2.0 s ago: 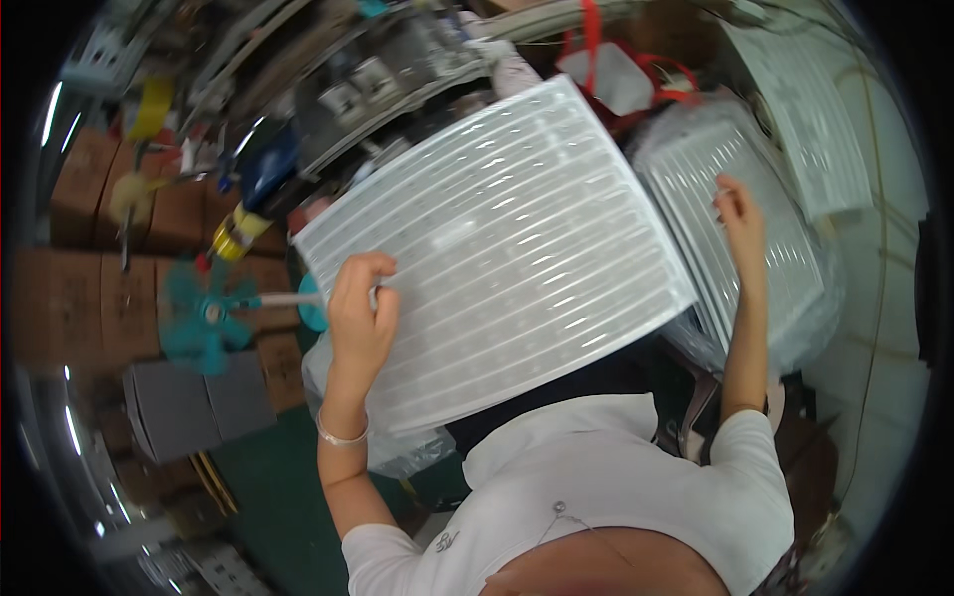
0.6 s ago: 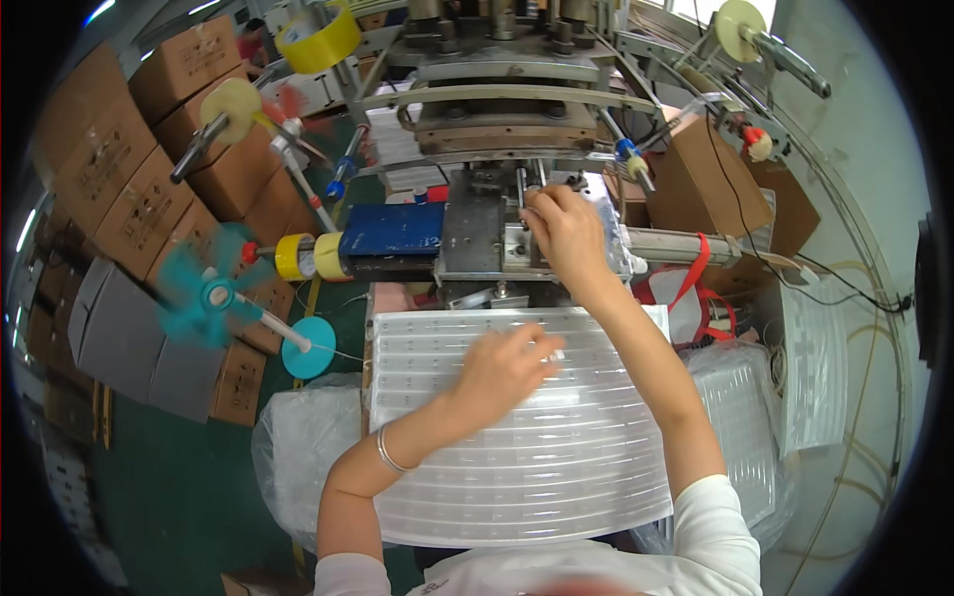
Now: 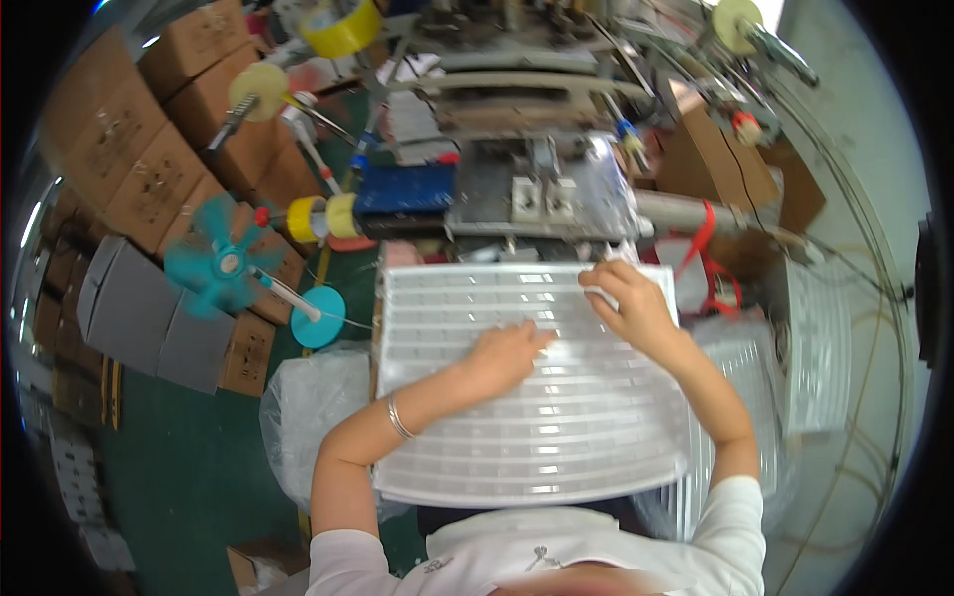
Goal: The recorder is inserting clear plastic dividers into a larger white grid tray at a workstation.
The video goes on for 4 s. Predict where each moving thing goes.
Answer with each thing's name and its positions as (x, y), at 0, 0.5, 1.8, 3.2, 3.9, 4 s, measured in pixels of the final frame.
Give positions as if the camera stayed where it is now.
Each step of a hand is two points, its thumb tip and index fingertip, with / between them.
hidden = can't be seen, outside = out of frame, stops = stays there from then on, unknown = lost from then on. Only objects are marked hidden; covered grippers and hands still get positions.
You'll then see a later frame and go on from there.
small clear plastic cap: (550, 335) (571, 337) hidden hidden hidden hidden
small clear plastic cap: hidden hidden (462, 301) (508, 343) (531, 346) (534, 349)
left hand: (524, 354)/(541, 336) (558, 351)/(567, 339) (471, 308)/(470, 286) (509, 350)/(513, 323) (532, 354)/(540, 324) (534, 356)/(543, 327)
right hand: (598, 291)/(590, 275) (600, 353)/(584, 344) (528, 167)/(545, 143) (629, 546)/(658, 548) (626, 552)/(646, 559) (626, 553)/(645, 559)

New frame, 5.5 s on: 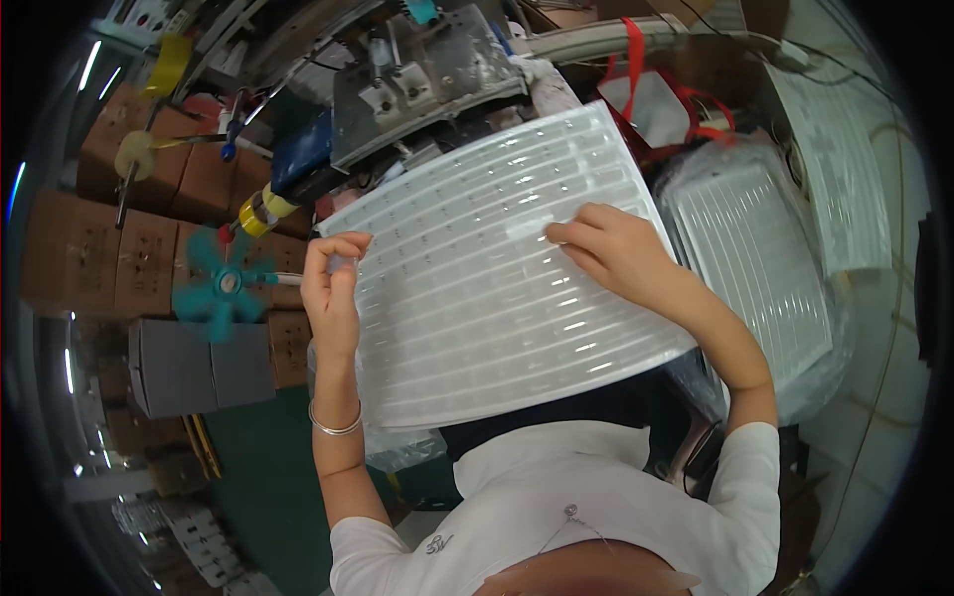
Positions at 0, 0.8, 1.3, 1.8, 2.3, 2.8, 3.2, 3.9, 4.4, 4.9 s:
small clear plastic cap: (546, 235) (453, 53) (386, 57) hidden hidden hidden (366, 89) (423, 187) (594, 182) hidden
small clear plastic cap: hidden hidden hidden (544, 161) (574, 111) (548, 103) (380, 57) hidden hidden hidden
left hand: (343, 265)/(348, 250) (416, 107)/(408, 83) (493, 255)/(497, 230) (535, 233)/(536, 224) (565, 208)/(571, 192) (444, 196)/(440, 165) (377, 106)/(362, 87) (430, 197)/(415, 173) (600, 211)/(590, 192) (547, 248)/(541, 211)
right hand: (589, 255)/(577, 242) (456, 60)/(447, 43) (394, 67)/(393, 50) (563, 165)/(542, 158) (583, 127)/(569, 108) (551, 112)/(545, 90) (390, 72)/(384, 53) (577, 113)/(570, 95) (630, 200)/(607, 190) (621, 174)/(609, 150)

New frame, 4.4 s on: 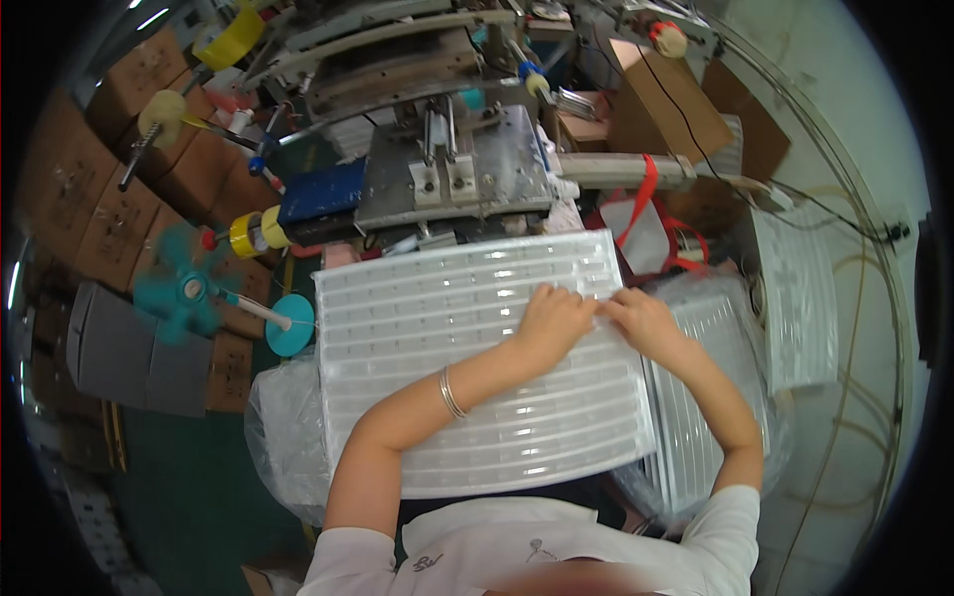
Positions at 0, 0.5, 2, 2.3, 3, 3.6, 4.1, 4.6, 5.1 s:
small clear plastic cap: hidden hidden hidden hidden (423, 224) (612, 319) hidden hidden hidden
small clear plastic cap: hidden (621, 291) (544, 263) (544, 243) (441, 139) hidden hidden hidden (395, 146)
small clear plastic cap: hidden hidden hidden hidden hidden hidden hidden (352, 375) (492, 185)
left hand: (589, 328)/(585, 311) (541, 356)/(545, 322) (390, 387)/(386, 367) (387, 336)/(384, 316) (428, 236)/(423, 207) (591, 330)/(607, 318) (452, 358)/(453, 330) (292, 334)/(285, 316) (417, 159)/(399, 136)
right hand: (616, 322)/(599, 311) (622, 304)/(617, 282) (546, 278)/(538, 256) (557, 263)/(548, 236) (446, 146)/(442, 127) (549, 190)/(548, 170) (482, 285)/(468, 270) (375, 381)/(355, 376) (494, 199)/(489, 178)

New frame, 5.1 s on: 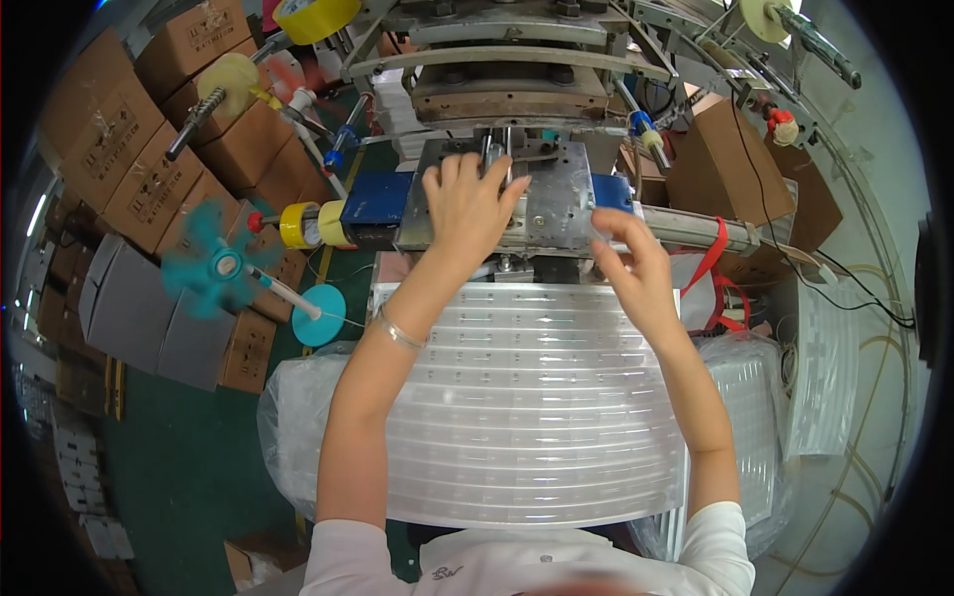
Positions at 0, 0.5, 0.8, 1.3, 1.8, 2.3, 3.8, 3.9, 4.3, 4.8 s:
small clear plastic cap: (499, 167) (353, 295) (333, 372) (346, 392) hidden hidden hidden hidden hidden hidden
small clear plastic cap: (598, 232) (568, 157) hidden hidden hidden (515, 172) (441, 391) (441, 391) (438, 388) hidden
small clear plastic cap: hidden hidden hidden hidden (396, 380) (582, 214) hidden hidden hidden hidden
small clear plastic cap: hidden hidden hidden hidden hidden hidden (499, 357) (507, 358) (541, 351) (579, 309)
left hand: (520, 186)/(505, 157) (364, 305)/(350, 287) (332, 371)/(335, 365) (344, 398)/(351, 390) (368, 362)/(379, 343) (521, 184)/(502, 162) (427, 399)/(433, 391) (426, 400)/(431, 392) (390, 399)/(385, 381) (420, 398)/(418, 381)
right hand: (597, 246)/(596, 224) (559, 169)/(565, 150) (466, 340)/(444, 323) (404, 409)/(397, 396) (412, 396)/(401, 379) (578, 230)/(577, 207) (508, 377)/(492, 352) (516, 375)/(501, 350) (543, 365)/(542, 342) (570, 320)/(570, 306)

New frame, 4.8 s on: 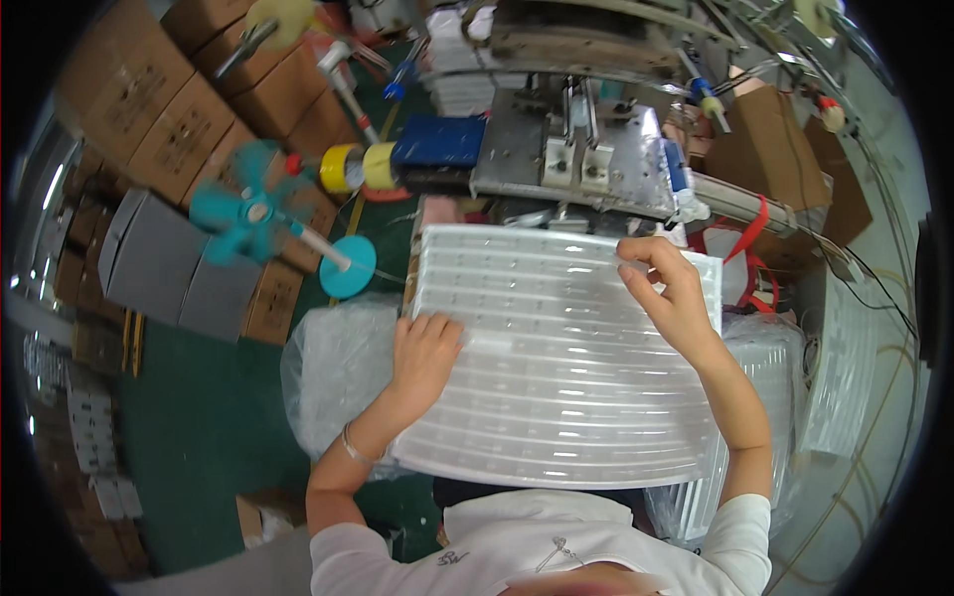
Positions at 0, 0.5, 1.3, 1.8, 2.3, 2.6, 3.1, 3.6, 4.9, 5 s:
small clear plastic cap: hidden (613, 136) (570, 209) (378, 288) (417, 328) (462, 304) hidden hidden hidden hidden
small clear plastic cap: (630, 264) (672, 161) (612, 130) hidden hidden hidden (578, 133) (517, 262) hidden hidden
small clear plastic cap: hidden hidden hidden hidden (500, 335) (590, 254) (653, 171) (606, 119) hidden hidden
left hand: (455, 349)/(455, 331) (624, 155)/(618, 123) (567, 225)/(569, 199) (365, 277)/(375, 276) (400, 319)/(409, 299) (466, 308)/(483, 292) (588, 148)/(572, 118) (521, 280)/(525, 240) (508, 336)/(516, 312) (509, 322)/(516, 295)
right hand: (622, 274)/(622, 259) (663, 172)/(667, 151) (606, 134)/(610, 125) (598, 238)/(596, 210) (525, 346)/(509, 339) (593, 271)/(589, 245) (652, 185)/(652, 157) (606, 129)/(607, 111) (646, 231)/(641, 232) (648, 225)/(640, 224)

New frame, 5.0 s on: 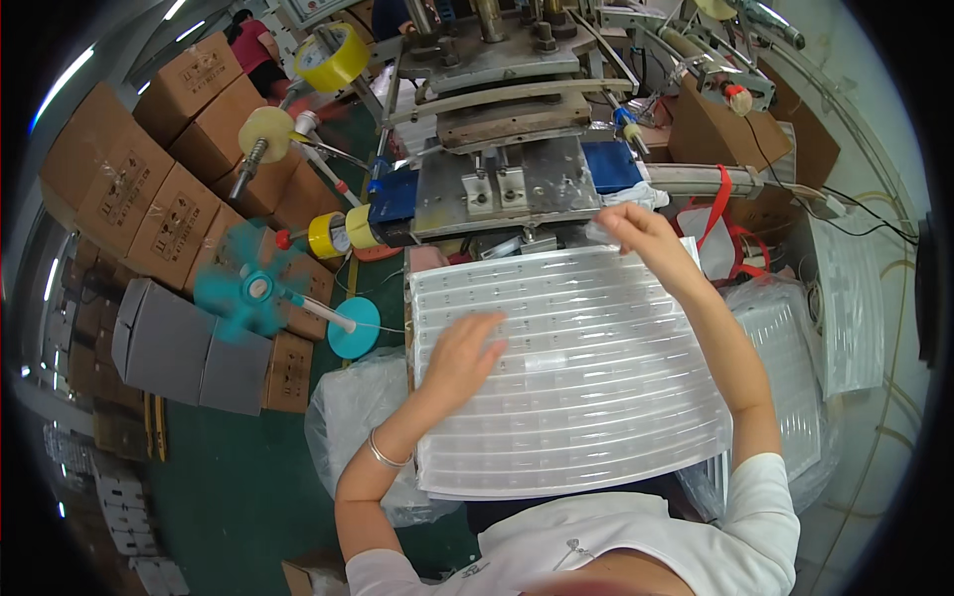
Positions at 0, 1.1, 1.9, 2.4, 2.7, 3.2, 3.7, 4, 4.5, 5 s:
small clear plastic cap: hidden (511, 366) (534, 362) hidden hidden hidden hidden hidden hidden hidden
small clear plastic cap: (599, 229) (564, 174) hidden hidden (532, 167) (548, 331) (555, 359) hidden hidden hidden
small clear plastic cap: hidden hidden (564, 354) (600, 232) (572, 165) (552, 138) hidden hidden hidden (533, 181)
small clear plastic cap: hidden hidden hidden hidden hidden hidden (588, 349) (628, 279) (623, 216) (544, 148)
left hand: (502, 346)/(502, 320) (510, 376)/(510, 353) (459, 387)/(467, 377) (495, 248)/(491, 219) (533, 180)/(521, 154) (537, 345)/(552, 318) (549, 368)/(554, 345) (563, 364)/(570, 344) (521, 278)/(518, 246) (542, 188)/(531, 158)
right hand: (606, 228)/(600, 228) (576, 213)/(568, 181) (586, 354)/(571, 342) (617, 244)/(610, 231) (576, 180)/(575, 157) (555, 153)/(559, 132) (606, 360)/(591, 349) (629, 290)/(628, 267) (631, 231)/(627, 208) (551, 156)/(547, 142)

